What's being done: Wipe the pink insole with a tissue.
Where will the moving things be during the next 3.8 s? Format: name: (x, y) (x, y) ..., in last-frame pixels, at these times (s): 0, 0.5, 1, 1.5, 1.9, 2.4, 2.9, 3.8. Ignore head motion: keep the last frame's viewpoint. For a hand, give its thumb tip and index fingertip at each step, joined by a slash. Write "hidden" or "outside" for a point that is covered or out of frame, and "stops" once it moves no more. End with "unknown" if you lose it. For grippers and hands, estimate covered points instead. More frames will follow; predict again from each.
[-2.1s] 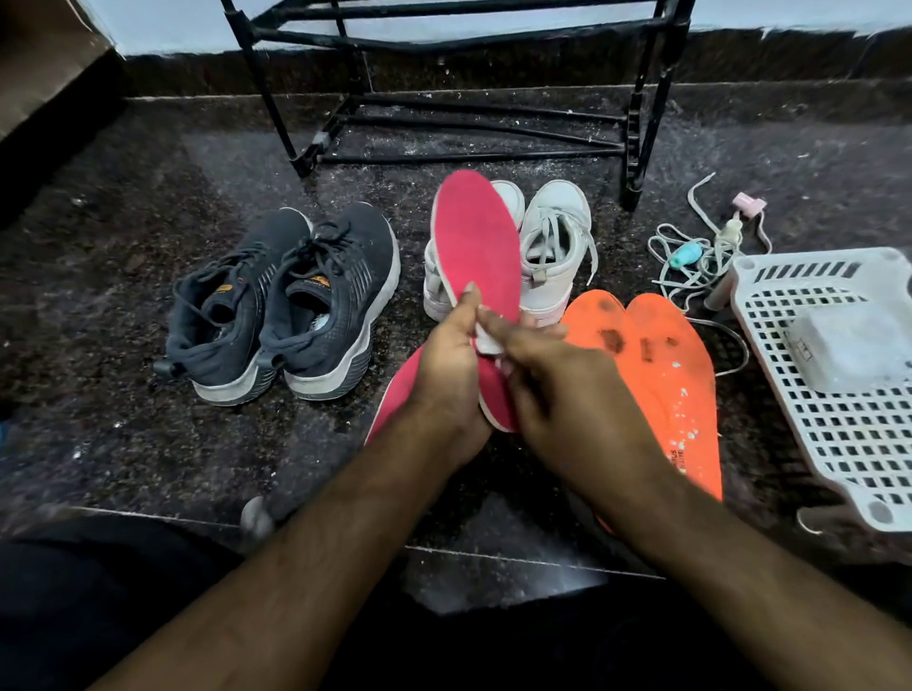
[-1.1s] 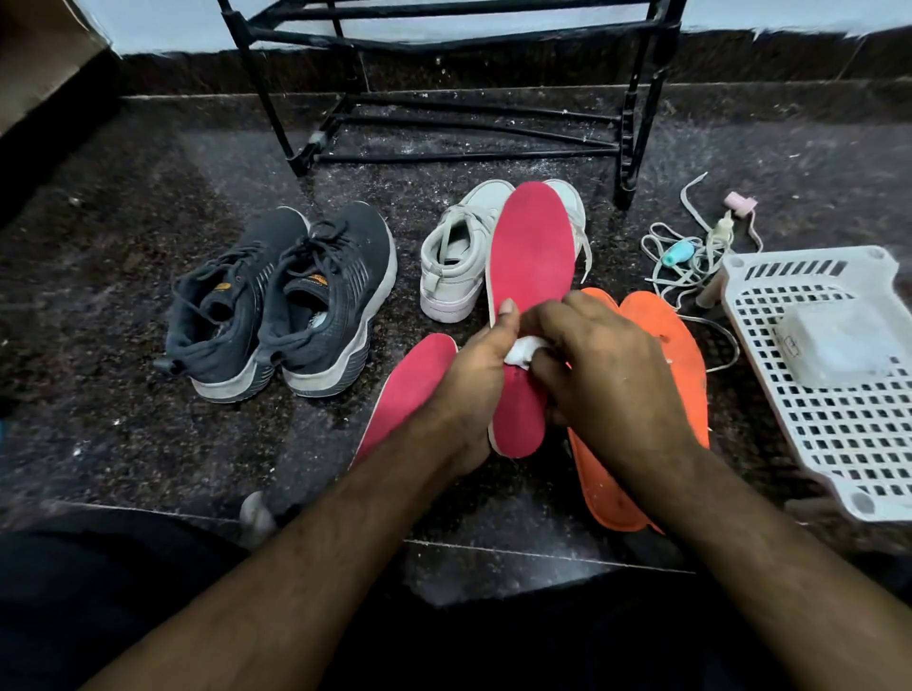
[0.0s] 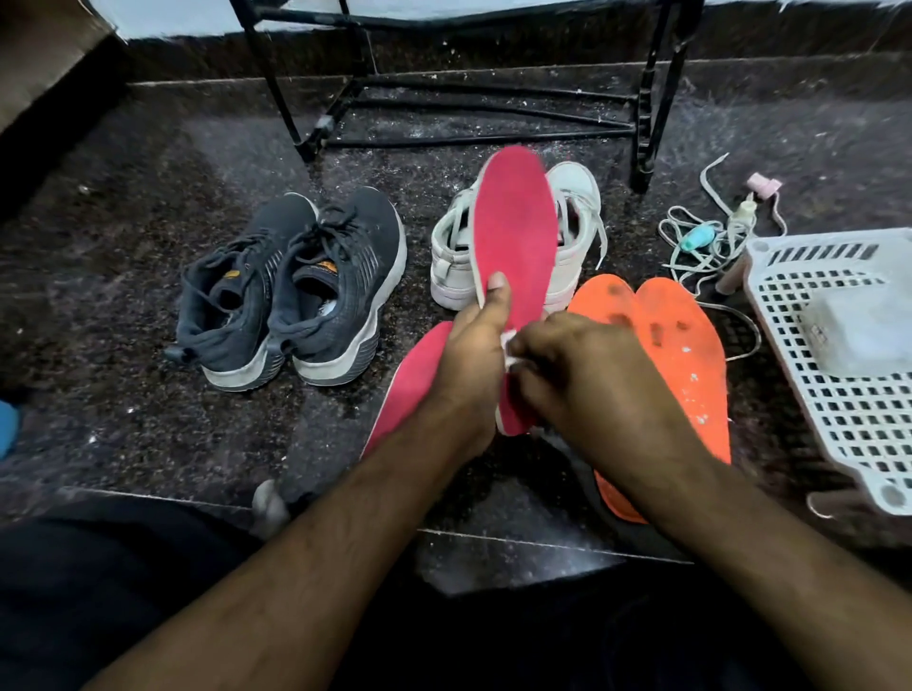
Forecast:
pink insole: (519, 285) (569, 347) (563, 324) (545, 315) (539, 315) (556, 319) (570, 353) (541, 369)
white tissue: (510, 349) (563, 302) (556, 351) (533, 386) (521, 407) (535, 365) (578, 309) (526, 412)
left hand: (499, 283)/(532, 310) (563, 318)/(599, 342) (540, 302)/(604, 353) (529, 294)/(593, 345) (523, 292)/(586, 348) (533, 298)/(599, 340) (563, 317)/(624, 348) (510, 298)/(592, 347)
right hand: (521, 377)/(509, 369) (582, 317)/(573, 302) (566, 358)/(562, 346) (532, 398)/(533, 381) (510, 416)/(514, 396) (539, 384)/(535, 363) (578, 327)/(578, 304) (523, 422)/(519, 403)

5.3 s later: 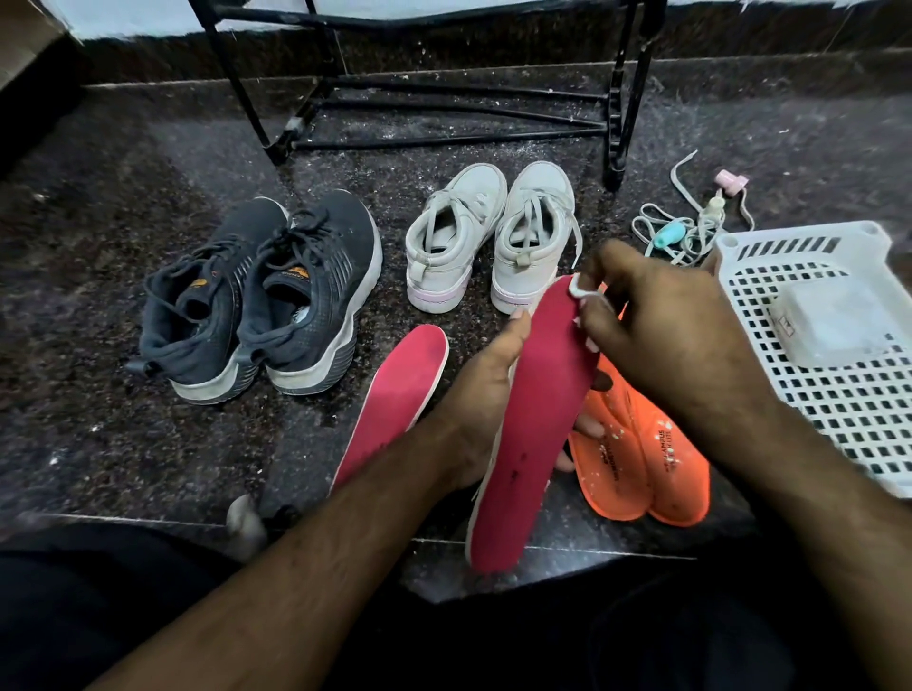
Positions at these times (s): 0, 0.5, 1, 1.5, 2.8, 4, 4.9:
pink insole: (536, 420) (536, 424) (507, 395) (497, 394) (513, 411) (518, 413) (510, 399)
white tissue: (584, 289) (588, 323) (515, 405) (494, 403) (510, 333) (523, 335) (541, 334)
left hand: (529, 313)/(607, 379) (534, 319)/(605, 381) (482, 292)/(557, 339) (472, 290)/(554, 346) (512, 300)/(580, 354) (521, 301)/(582, 374) (491, 290)/(561, 350)
right hand: (582, 303)/(588, 284) (585, 335)/(595, 316) (515, 420)/(516, 394) (495, 414)/(499, 390) (519, 348)/(522, 345) (533, 343)/(531, 336) (531, 354)/(539, 334)

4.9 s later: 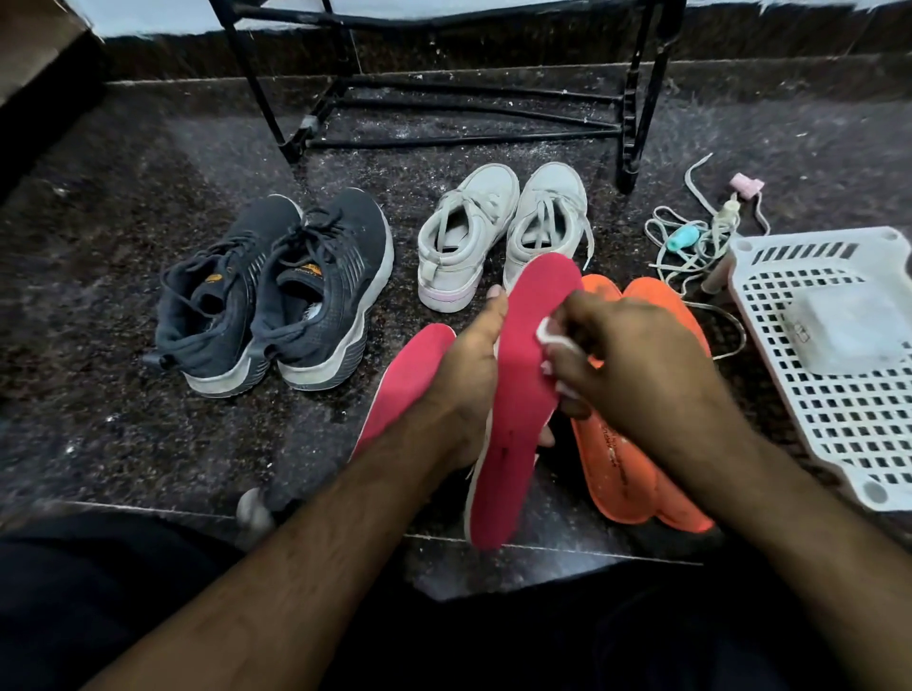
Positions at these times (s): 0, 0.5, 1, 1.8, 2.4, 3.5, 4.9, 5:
pink insole: (520, 399) (514, 398) (510, 383) (525, 346) (561, 327) (568, 295) (519, 362) (510, 369)
white tissue: (553, 335) (574, 325) (546, 341) (499, 390) (550, 331) (538, 364) (540, 383) (528, 392)
left hand: (503, 291)/(572, 352) (498, 292)/(571, 352) (488, 275)/(568, 324) (511, 295)/(580, 347) (530, 293)/(591, 324) (532, 316)/(553, 306) (522, 333)/(518, 342) (505, 316)/(496, 338)
right hand: (542, 355)/(550, 335) (565, 335)/(575, 314) (540, 351)/(549, 339) (504, 394)/(509, 392) (560, 345)/(551, 331) (539, 377)/(532, 363) (536, 391)/(528, 374) (524, 398)/(516, 384)

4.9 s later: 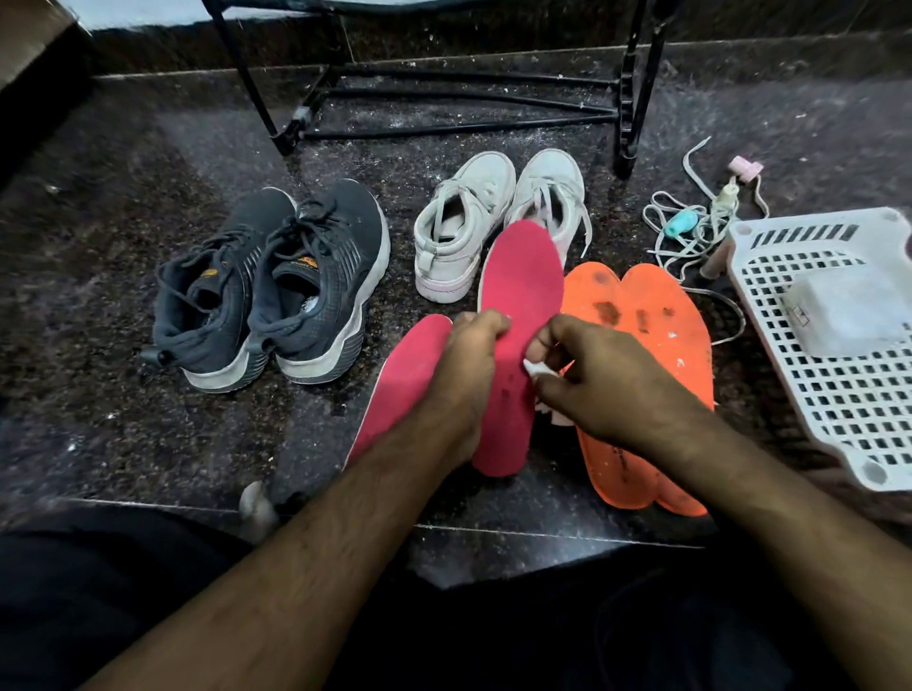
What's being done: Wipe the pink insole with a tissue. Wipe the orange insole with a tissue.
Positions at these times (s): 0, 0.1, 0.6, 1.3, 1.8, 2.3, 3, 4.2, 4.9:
pink insole: (513, 346) (505, 355) (503, 388) (472, 369) stops
white tissue: (539, 370) (526, 380) (525, 416) (621, 380) (629, 385) (607, 422) (582, 426) (575, 316) (554, 321)
orange insole: (604, 382) (604, 382) (604, 382) (604, 382) (609, 386) (574, 412) (549, 408) (569, 430) (562, 443)
left hand: (520, 321)/(516, 330) (502, 304)/(494, 328) (496, 395)/(459, 377) (569, 395)/(565, 360) (579, 371)/(562, 349) (532, 371)/(540, 376) (472, 290)/(572, 326) (512, 306)/(602, 345) (507, 313)/(627, 382)
right hand: (534, 379)/(527, 362) (523, 386)/(515, 372) (511, 413)/(507, 401) (594, 352)/(602, 339) (619, 354)/(629, 347) (602, 390)/(623, 338) (552, 391)/(574, 351) (570, 326)/(567, 306) (551, 330)/(551, 310)

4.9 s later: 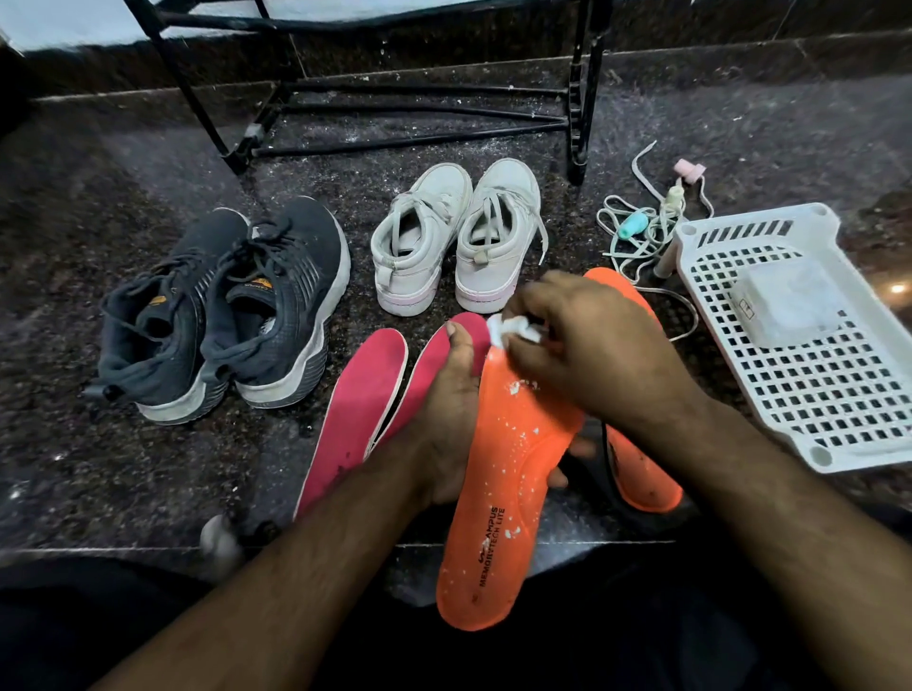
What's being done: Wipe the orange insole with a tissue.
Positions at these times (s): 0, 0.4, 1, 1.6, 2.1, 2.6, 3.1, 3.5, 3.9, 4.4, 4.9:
white tissue: (512, 331) (532, 320) (526, 328) (520, 345) (524, 339) (503, 344) (500, 335) (487, 341) (495, 333) (538, 302) (491, 351)
orange insole: (510, 459) (508, 455) (503, 462) (501, 458) (498, 457) (493, 456) (492, 450) (491, 446) (490, 442) (492, 430) (486, 430)
left hand: (465, 325)/(587, 386) (465, 320)/(584, 386) (473, 323)/(582, 396) (475, 321)/(574, 393) (479, 325)/(577, 394) (483, 323)/(576, 401) unknown
right hand: (509, 339)/(507, 320) (517, 330)/(517, 315) (513, 339)/(508, 323) (509, 355)/(509, 347) (511, 349)/(509, 336) (511, 361)/(510, 359) (507, 355)/(509, 359) (486, 374)/(480, 372) (503, 356)/(491, 344) (536, 319)/(528, 302) (491, 367)/(486, 351)

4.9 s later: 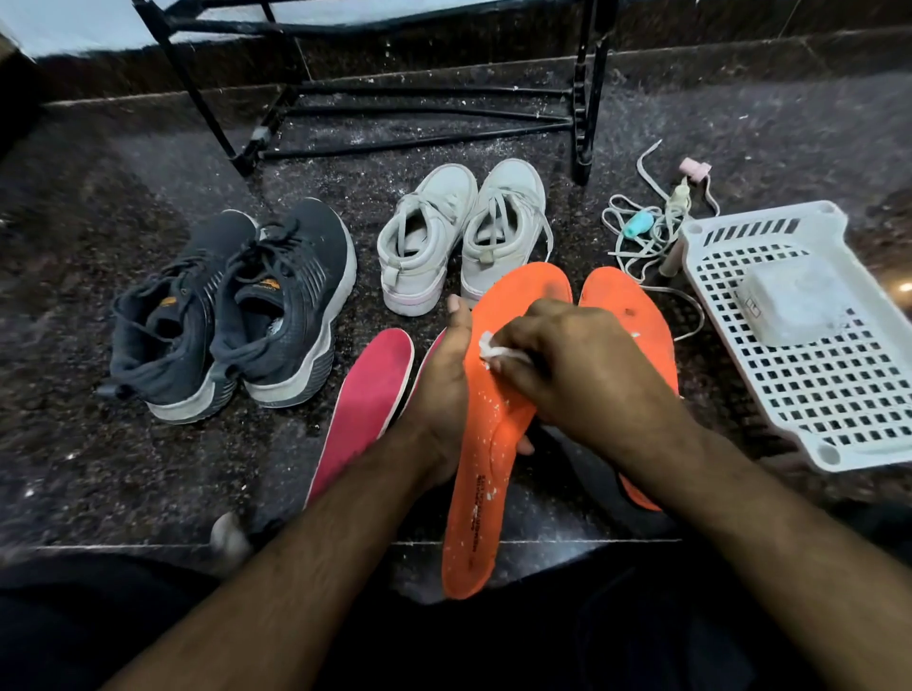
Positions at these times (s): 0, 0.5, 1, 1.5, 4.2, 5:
white tissue: (497, 349) (547, 290) (532, 301) (483, 361) (534, 299) (553, 299)
orange insole: (493, 427) (503, 428) (502, 425) (491, 422) (512, 414) hidden
left hand: (467, 301)/(555, 354) (487, 302)/(575, 361) (468, 301)/(566, 349) (455, 298)/(539, 330) (470, 304)/(562, 343) unknown
right hand: (497, 365)/(492, 349) (547, 302)/(550, 289) (542, 312)/(532, 291) (484, 375)/(479, 362) (530, 311)/(529, 298) (550, 306)/(539, 274)

